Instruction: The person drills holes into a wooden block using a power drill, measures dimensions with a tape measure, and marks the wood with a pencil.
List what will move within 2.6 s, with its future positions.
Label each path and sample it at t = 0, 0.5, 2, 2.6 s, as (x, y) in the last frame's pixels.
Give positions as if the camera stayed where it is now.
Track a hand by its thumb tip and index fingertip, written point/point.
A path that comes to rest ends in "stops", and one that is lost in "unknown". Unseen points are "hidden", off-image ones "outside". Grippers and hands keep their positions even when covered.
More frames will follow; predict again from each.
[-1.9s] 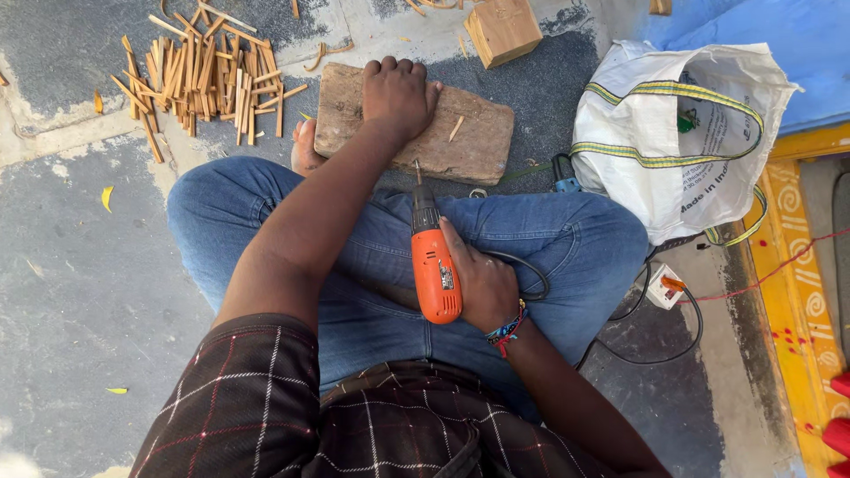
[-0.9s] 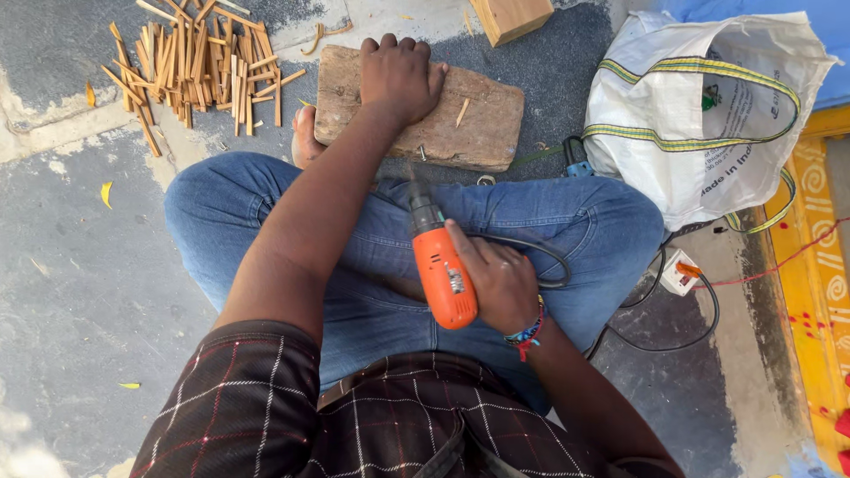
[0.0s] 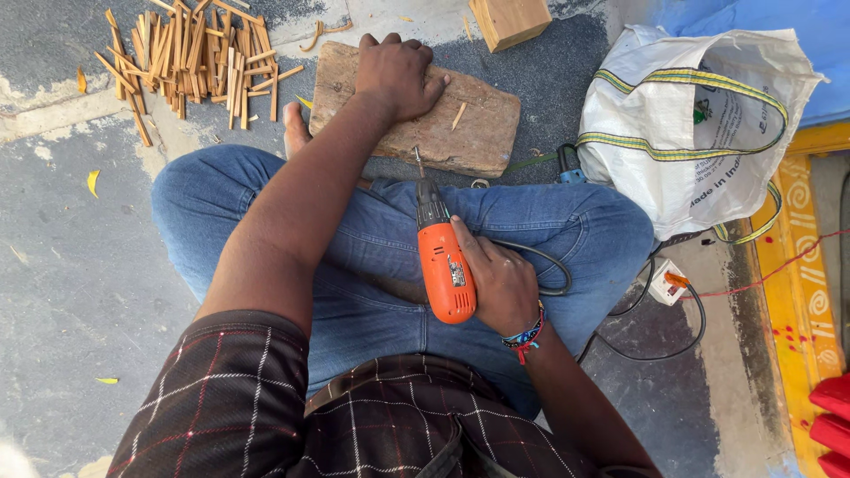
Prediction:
left hand: (445, 77)/(418, 67) (446, 75)/(419, 62) (442, 72)/(418, 51) (448, 66)/(422, 44)

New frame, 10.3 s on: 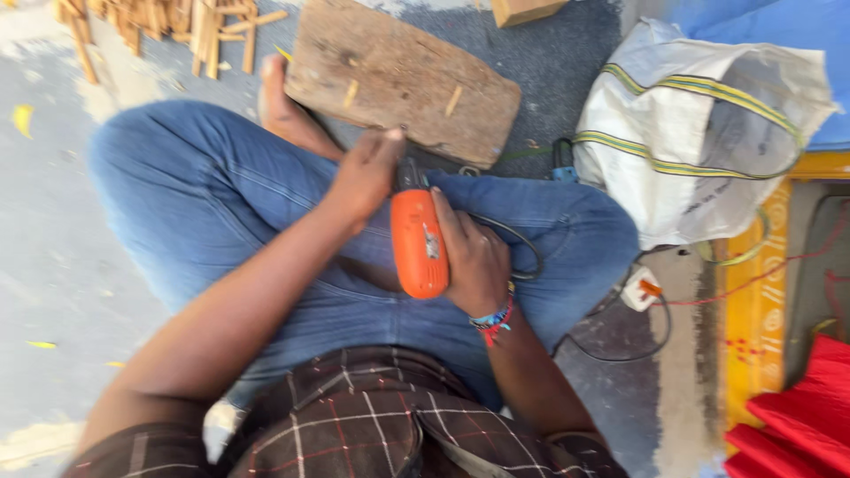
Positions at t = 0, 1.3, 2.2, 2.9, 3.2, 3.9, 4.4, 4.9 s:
orange power drill: (417, 235) (423, 241) (423, 245) (421, 245) (427, 240) (427, 233) (434, 228) (479, 217)
left hand: (392, 132)/(395, 148) (418, 154)/(422, 163) (427, 155)/(425, 162) (429, 155)/(421, 174) (430, 152)/(423, 162) (403, 134)/(419, 151) (387, 123)/(392, 128) (428, 37)/(427, 15)
right hand: (427, 250)/(443, 184) (436, 245)/(442, 185) (433, 258)/(440, 185) (426, 259)/(441, 185) (427, 254)/(444, 180) (425, 252)/(446, 176) (426, 250)/(452, 178) (457, 226)/(443, 212)

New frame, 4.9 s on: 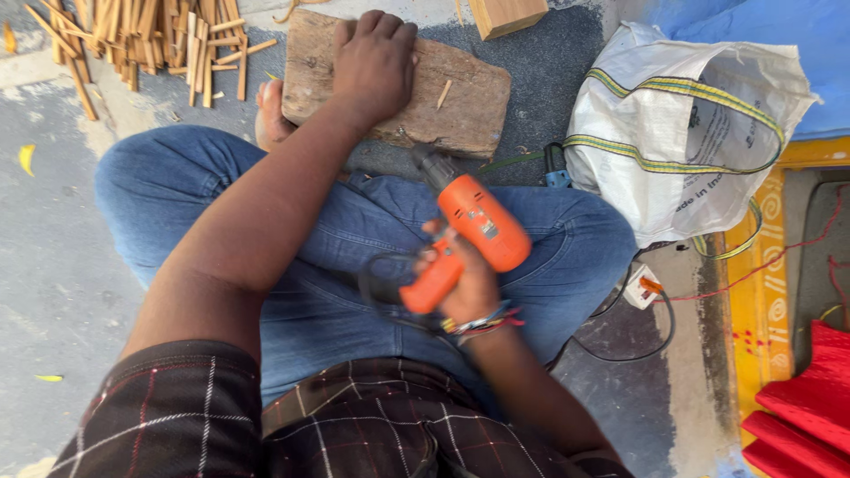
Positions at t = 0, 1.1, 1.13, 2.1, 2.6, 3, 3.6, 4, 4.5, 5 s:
orange power drill: (475, 223) (445, 243) (445, 242) (449, 245) (452, 233) (456, 231) (466, 216) (490, 208) (498, 206) (490, 206)
metal drill bit: hidden (407, 140) (406, 139) (409, 138) (401, 124) (402, 130) (395, 118) (420, 94) (453, 61) (445, 66)
left hand: (411, 47)/(408, 25) (407, 37)/(408, 34) (408, 37)/(407, 35) (411, 33)/(400, 29) (385, 61)/(411, 39) (397, 129)/(403, 127) (389, 117)/(399, 116) (398, 120)/(412, 107) (403, 62)/(402, 33) (438, 77)/(464, 73)
right hand: (453, 234)/(439, 221) (413, 248)/(412, 251) (414, 248)/(412, 251) (415, 252)/(414, 249) (426, 242)/(415, 235) (433, 238)/(417, 225) (435, 234)/(430, 206) (471, 227)/(458, 196) (508, 226)/(465, 170) (497, 231)/(446, 171)

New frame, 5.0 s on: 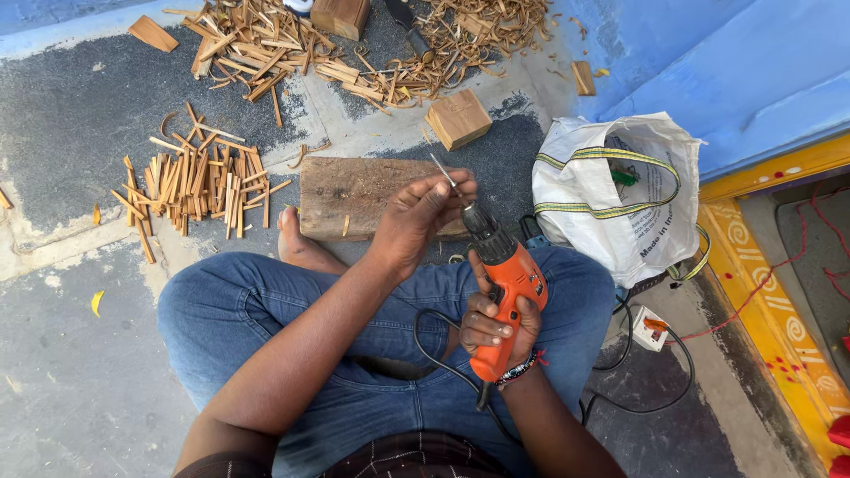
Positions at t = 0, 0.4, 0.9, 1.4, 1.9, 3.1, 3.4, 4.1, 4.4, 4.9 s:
orange power drill: (511, 279) (508, 275) (549, 286) (533, 321) (542, 347) (509, 368) (647, 377) (631, 396) stops
metal drill bit: (446, 177) (435, 173) (483, 160) (455, 182) (479, 179) (475, 195) hidden hidden hidden hidden
left hand: (443, 187)/(463, 178) (435, 184)/(450, 180) (448, 196)/(464, 195) (434, 190)/(472, 196) (474, 214)/(518, 214) (478, 199)/(488, 214) (597, 252)/(583, 253) (605, 195)/(590, 189) (606, 187)/(605, 170) (587, 217)/(602, 179)
right hand: (523, 300)/(466, 257) (519, 298)/(464, 254) (534, 312)/(500, 256) (488, 332)/(483, 298) (508, 330)/(509, 313) (513, 354)/(528, 335) (609, 384)/(637, 377) (610, 409)/(633, 399) (610, 405)/(634, 391) (620, 412)/(646, 395)

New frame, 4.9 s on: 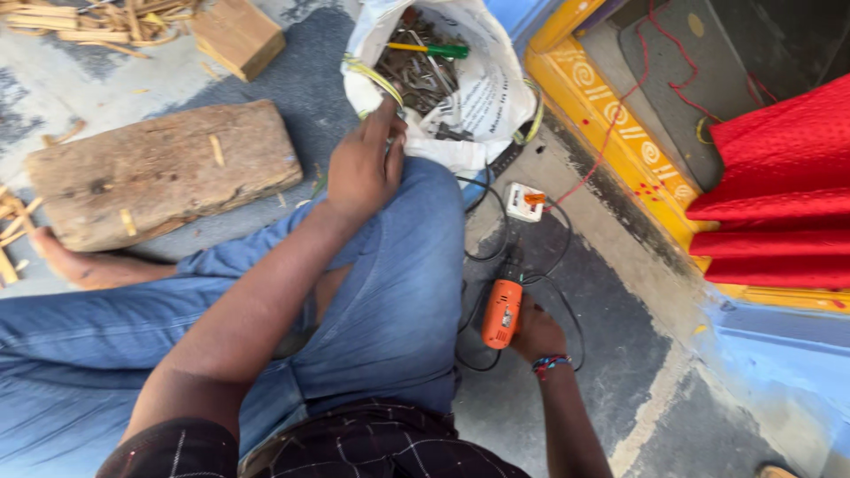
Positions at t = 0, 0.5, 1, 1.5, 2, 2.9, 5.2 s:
orange power drill: (502, 308) (482, 335) stops
left hand: (397, 143)/(394, 93) (379, 196)/(373, 163) (354, 190)/(332, 150) (353, 190)/(336, 152) (342, 192)/(336, 161) (322, 193)/(318, 161) (43, 80)/(50, 90)
right hand: (503, 325)/(523, 301) (508, 274)/(514, 256) (431, 75)/(438, 71) (467, 55)/(460, 56) (420, 87)/(417, 72) (538, 62)/(547, 45) (209, 72)/(216, 78)

